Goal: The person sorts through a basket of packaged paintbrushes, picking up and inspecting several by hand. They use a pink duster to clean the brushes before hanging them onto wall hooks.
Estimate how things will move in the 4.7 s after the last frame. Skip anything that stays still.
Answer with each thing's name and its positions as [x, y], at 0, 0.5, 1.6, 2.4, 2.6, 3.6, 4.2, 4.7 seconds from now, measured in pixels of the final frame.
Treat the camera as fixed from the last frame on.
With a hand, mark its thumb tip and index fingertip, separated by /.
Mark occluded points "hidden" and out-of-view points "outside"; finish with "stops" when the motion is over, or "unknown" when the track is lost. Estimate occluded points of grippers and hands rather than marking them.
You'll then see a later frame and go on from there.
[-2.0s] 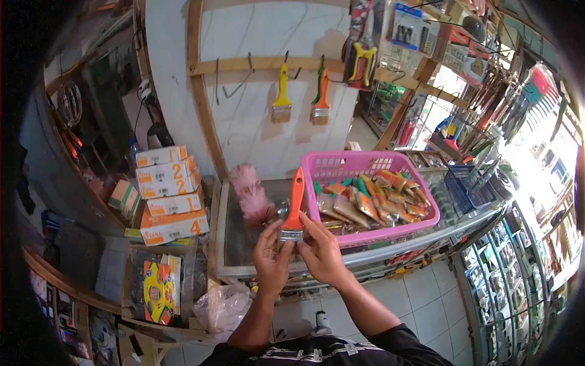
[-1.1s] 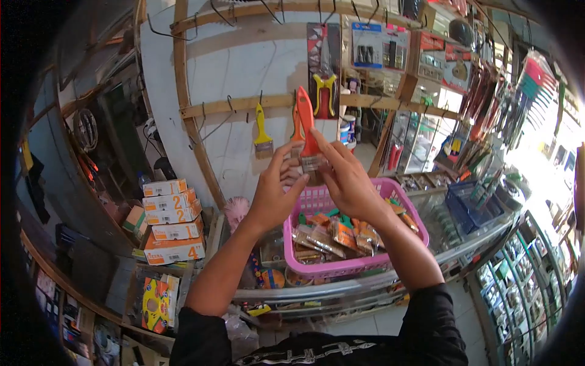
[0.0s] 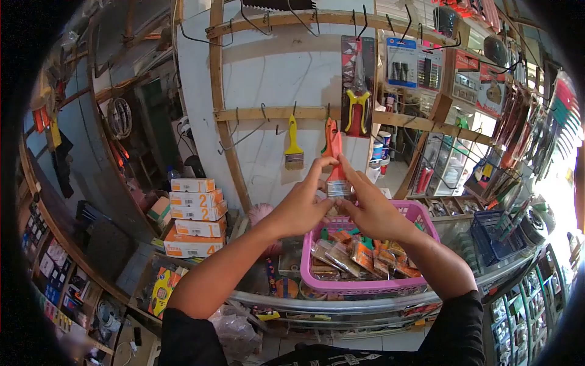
orange-handled paintbrush: [337, 167] [332, 158] [329, 149] stops
left hand: [330, 201]/[334, 160] [329, 187]/[330, 154] [346, 249]/[348, 230] [357, 266]/[358, 245] [358, 268]/[363, 245] [403, 251]/[394, 235] [402, 243]/[403, 240] [405, 245]/[412, 235]
right hand: [341, 204]/[343, 156] [336, 196]/[340, 152] [362, 255]/[350, 217] [405, 260]/[412, 238] [403, 261]/[411, 239] [409, 263]/[410, 245] [411, 257]/[412, 248] [416, 256]/[422, 244]

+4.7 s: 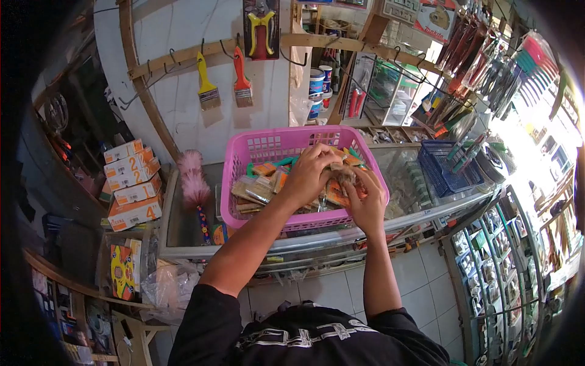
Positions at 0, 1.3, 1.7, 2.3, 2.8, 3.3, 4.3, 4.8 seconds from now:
green-handled paintbrush: [342, 173] [241, 249] [228, 242] [201, 228] [194, 231] [199, 225] [210, 241] [216, 230]
left hand: [333, 172]/[339, 159] [221, 213]/[222, 195] [215, 226]/[216, 202] [169, 237]/[165, 226] [181, 223]/[183, 221] [173, 226]/[185, 236] [206, 222]/[202, 203] [216, 235]/[208, 209]
right hand: [347, 184]/[352, 169] [230, 238]/[225, 218] [219, 234]/[214, 217] [197, 220]/[191, 209] [189, 233]/[188, 218] [203, 228]/[199, 209] [211, 223]/[200, 213] [216, 202]/[204, 203]

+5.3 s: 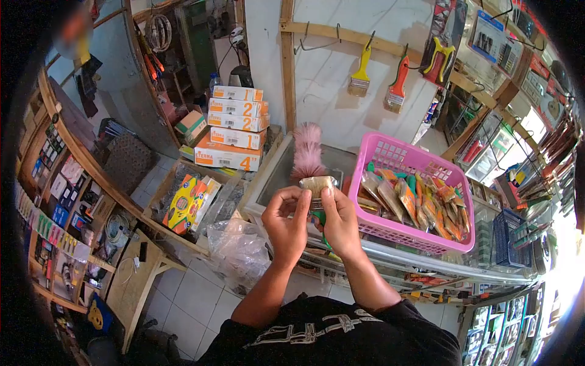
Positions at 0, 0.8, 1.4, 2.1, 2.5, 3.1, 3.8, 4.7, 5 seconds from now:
green-handled paintbrush: [320, 207] [313, 210] [290, 198] [278, 193] [273, 191] [304, 203] [340, 220] [328, 239] [321, 232]
pink feather duster: [308, 156] [308, 156] [308, 156] [306, 155] [312, 150] [355, 180] [324, 245] [374, 208] [349, 214]
left hand: [307, 195]/[302, 192] [293, 191]/[293, 190] [288, 200]/[281, 182] [271, 189]/[286, 191] [266, 192]/[278, 194] [295, 217]/[305, 208] [318, 240]/[332, 233] [316, 252]/[330, 240] [302, 240]/[314, 228]
right hand: [322, 190]/[310, 189] [329, 185]/[304, 196] [300, 185]/[291, 178] [303, 193]/[318, 184] [305, 204]/[304, 198] [365, 247]/[368, 238] [385, 282]/[386, 270] [384, 277]/[386, 269] [374, 278]/[377, 266]

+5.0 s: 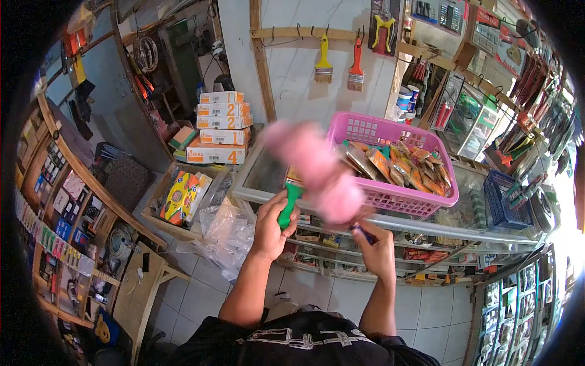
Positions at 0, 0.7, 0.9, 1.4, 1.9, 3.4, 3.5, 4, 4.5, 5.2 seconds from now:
green-handled paintbrush: [293, 190] [292, 173] [285, 174] [291, 170] [287, 170] [284, 131] [289, 145] [296, 149] [286, 178] [284, 171]
pink feather duster: [322, 178] [324, 147] [319, 149] [318, 153] [313, 133] [300, 170] [291, 187] [297, 173] [285, 165] [282, 186]
left hand: [276, 197]/[288, 189] [278, 179]/[291, 176] [276, 181]/[289, 173] [292, 184]/[290, 182] [286, 186]/[284, 174] [279, 184]/[280, 170] [281, 189]/[282, 173] [279, 191]/[284, 177] [266, 195]/[279, 199] [270, 197]/[284, 196]
right hand: [352, 232]/[355, 222] [358, 203]/[364, 192] [361, 206]/[366, 192] [359, 209]/[365, 196] [357, 183]/[359, 180] [349, 225]/[350, 206] [349, 223]/[351, 203] [351, 212]/[356, 195] [339, 211]/[341, 197] [346, 213]/[347, 196]

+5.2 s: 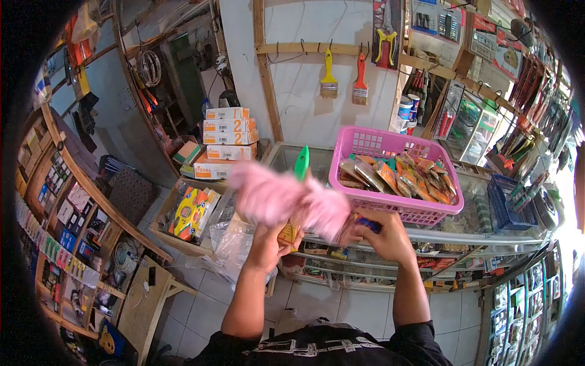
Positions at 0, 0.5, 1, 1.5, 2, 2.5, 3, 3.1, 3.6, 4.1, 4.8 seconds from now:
green-handled paintbrush: [297, 188] [302, 170] [264, 194] [252, 196] [253, 204] [256, 206] [255, 198] [255, 200] [259, 198] [287, 165] [369, 93]
pink feather duster: [294, 202] [301, 197] [315, 191] [306, 173] [258, 168] [266, 155] [282, 158] [282, 157] [290, 154] stops
left hand: [284, 214]/[297, 212] [265, 208]/[267, 194] [258, 207]/[271, 196] [243, 213]/[251, 202] [246, 208]/[252, 205] [250, 208]/[259, 208] [247, 204]/[254, 207] [247, 206]/[253, 208] [252, 203]/[258, 203] [278, 177]/[282, 171] [361, 118]/[361, 98]
right hand: [357, 227]/[357, 210] [359, 238]/[360, 222] [364, 240]/[368, 228] [350, 220]/[355, 210] [296, 211]/[300, 198] [286, 202]/[290, 196] [292, 194]/[297, 183] [294, 193]/[298, 182] [290, 186]/[296, 180] [286, 183]/[291, 167] [382, 108]/[378, 96]

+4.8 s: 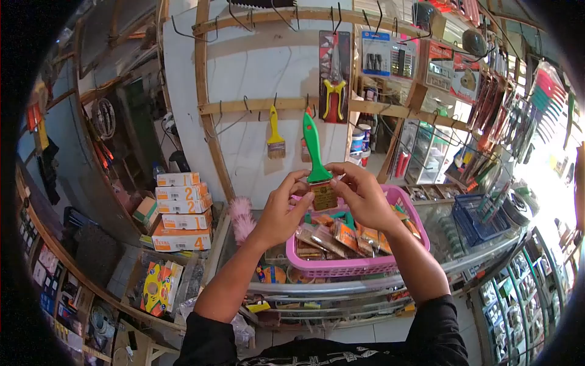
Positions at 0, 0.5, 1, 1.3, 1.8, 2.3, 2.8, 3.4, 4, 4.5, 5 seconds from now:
green-handled paintbrush: [317, 167] [329, 143] [328, 145] [326, 144] [315, 151] [309, 141] [309, 138] [309, 143] [311, 147] stops
left hand: [311, 197]/[309, 173] [326, 169]/[320, 135] [322, 167]/[322, 136] [317, 158]/[319, 133] [312, 183]/[316, 146] [306, 177]/[306, 141] [308, 177]/[305, 144] [306, 169]/[301, 143] [308, 176]/[304, 149] [314, 173]/[307, 145] [311, 162]/[309, 137]
right hand: [333, 183]/[327, 168] [345, 153]/[332, 135] [344, 151]/[329, 135] [341, 140]/[327, 132] [327, 165]/[319, 144] [318, 165]/[312, 137] [316, 171]/[312, 140] [309, 162]/[311, 139] [311, 163]/[313, 145] [316, 167]/[314, 148] [317, 154]/[313, 131]

